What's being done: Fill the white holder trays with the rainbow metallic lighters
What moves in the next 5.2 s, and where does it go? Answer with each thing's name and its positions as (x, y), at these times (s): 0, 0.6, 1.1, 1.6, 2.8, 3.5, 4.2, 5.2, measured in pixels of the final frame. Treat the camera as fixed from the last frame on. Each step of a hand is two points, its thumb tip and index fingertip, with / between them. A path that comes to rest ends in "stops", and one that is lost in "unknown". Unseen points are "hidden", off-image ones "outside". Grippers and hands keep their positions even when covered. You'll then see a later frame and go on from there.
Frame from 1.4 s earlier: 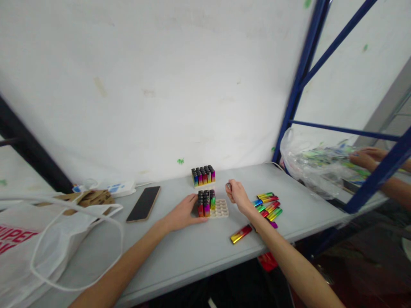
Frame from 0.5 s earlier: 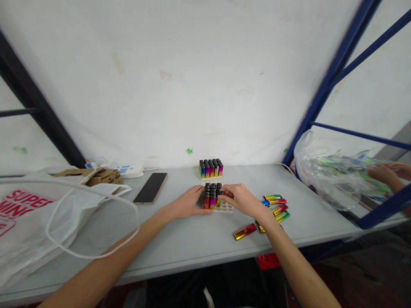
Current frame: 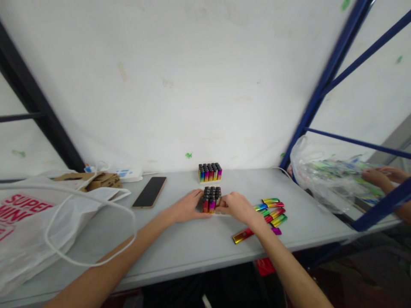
red-gold metallic lighter: (243, 236) (243, 236) (243, 236) (243, 235) (238, 188) (230, 190) (219, 206) (218, 207)
blue-gold metallic lighter: (260, 207) (257, 210) (246, 195) (247, 192) stops
green-gold metallic lighter: (270, 201) (271, 201) (258, 187) (253, 185) stops
red-gold metallic lighter: (275, 205) (267, 196) (262, 190) (257, 190) stops
right hand: (217, 209)/(224, 212) (254, 215)/(255, 200) (243, 200)/(245, 190) (245, 237)/(238, 219) (232, 185)/(238, 195) (225, 190)/(228, 196) (217, 208)/(223, 213) (250, 202)/(248, 200)

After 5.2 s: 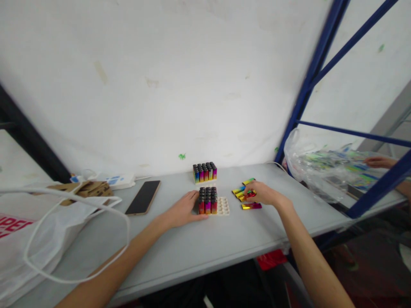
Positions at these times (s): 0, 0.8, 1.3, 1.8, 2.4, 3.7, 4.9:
red-gold metallic lighter: (248, 193) (237, 185) (230, 189) (230, 190) (221, 187) (223, 195) (223, 195)
blue-gold metallic lighter: (239, 190) (239, 190) (239, 190) (239, 190) (239, 190) (238, 187) (231, 185)
right hand: (247, 199)/(244, 196) (233, 174)/(236, 185) (227, 178)/(232, 196) (227, 182)/(233, 196) (220, 185)/(217, 187) (243, 190)/(239, 189) (227, 179)/(226, 179)

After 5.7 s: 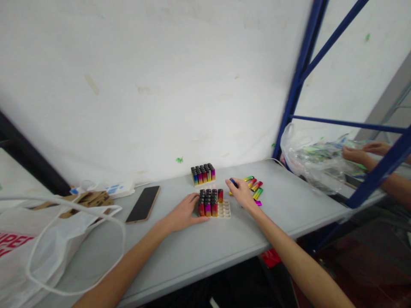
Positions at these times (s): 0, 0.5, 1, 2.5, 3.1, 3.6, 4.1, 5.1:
blue-gold metallic lighter: (234, 184) (230, 181) (224, 194) (221, 198) (221, 198) (221, 198) (221, 198) hidden
purple-gold metallic lighter: (258, 203) hidden hidden (240, 180) (236, 179) (236, 180) (228, 195) (221, 202)
right hand: (227, 180)/(233, 189) (224, 179)/(226, 186) (223, 197)/(230, 202) (234, 179)/(237, 183) (230, 172)/(236, 184) (228, 177)/(232, 187) (222, 191)/(225, 196) (237, 185)/(237, 185)

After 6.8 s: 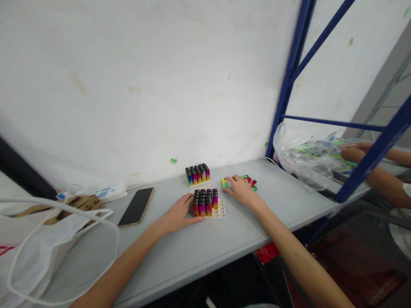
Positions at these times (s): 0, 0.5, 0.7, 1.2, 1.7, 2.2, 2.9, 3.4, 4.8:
green-gold metallic lighter: (225, 185) (225, 185) (226, 185) (225, 180) (225, 185) (225, 185) (220, 206) (217, 207) (216, 206)
green-gold metallic lighter: (244, 177) (244, 177) (244, 177) (244, 177) (244, 177) (244, 177) (244, 177) (244, 177) (231, 183)

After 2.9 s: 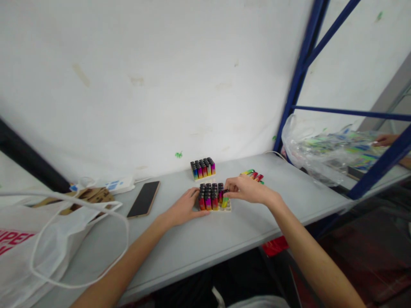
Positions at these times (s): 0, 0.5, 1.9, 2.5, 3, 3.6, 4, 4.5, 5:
green-gold metallic lighter: (248, 173) (248, 173) (237, 176) (233, 175) (234, 176) (233, 173) (237, 195) (223, 202) (221, 203)
red-gold metallic lighter: (254, 176) (254, 176) (254, 176) (254, 176) (254, 176) (254, 176) (254, 176) (254, 176) (245, 185)
right hand: (225, 196)/(227, 196) (220, 202)/(225, 201) (238, 178)/(238, 178) (229, 167)/(229, 173) (227, 177)/(233, 183) (225, 171)/(231, 179) (227, 195)/(240, 200) (222, 206)/(228, 209) (236, 192)/(241, 194)

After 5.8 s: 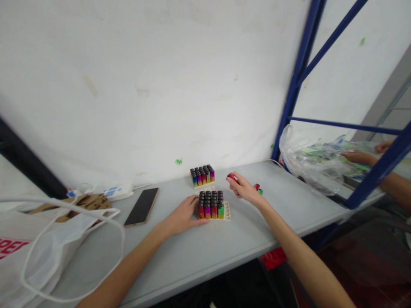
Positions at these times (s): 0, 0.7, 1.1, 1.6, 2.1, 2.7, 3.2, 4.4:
red-gold metallic lighter: (233, 179) (235, 184) (228, 187) (226, 193) (227, 197) stops
red-gold metallic lighter: (256, 187) (256, 187) (256, 187) (256, 187) (256, 187) (250, 185) (238, 174) (229, 183)
right hand: (227, 178)/(228, 183) (227, 181)/(234, 190) (224, 182)/(226, 189) (225, 193)/(229, 198) (228, 203)/(228, 202) (246, 187)/(246, 183) (232, 172)/(231, 176) (224, 178)/(223, 184)

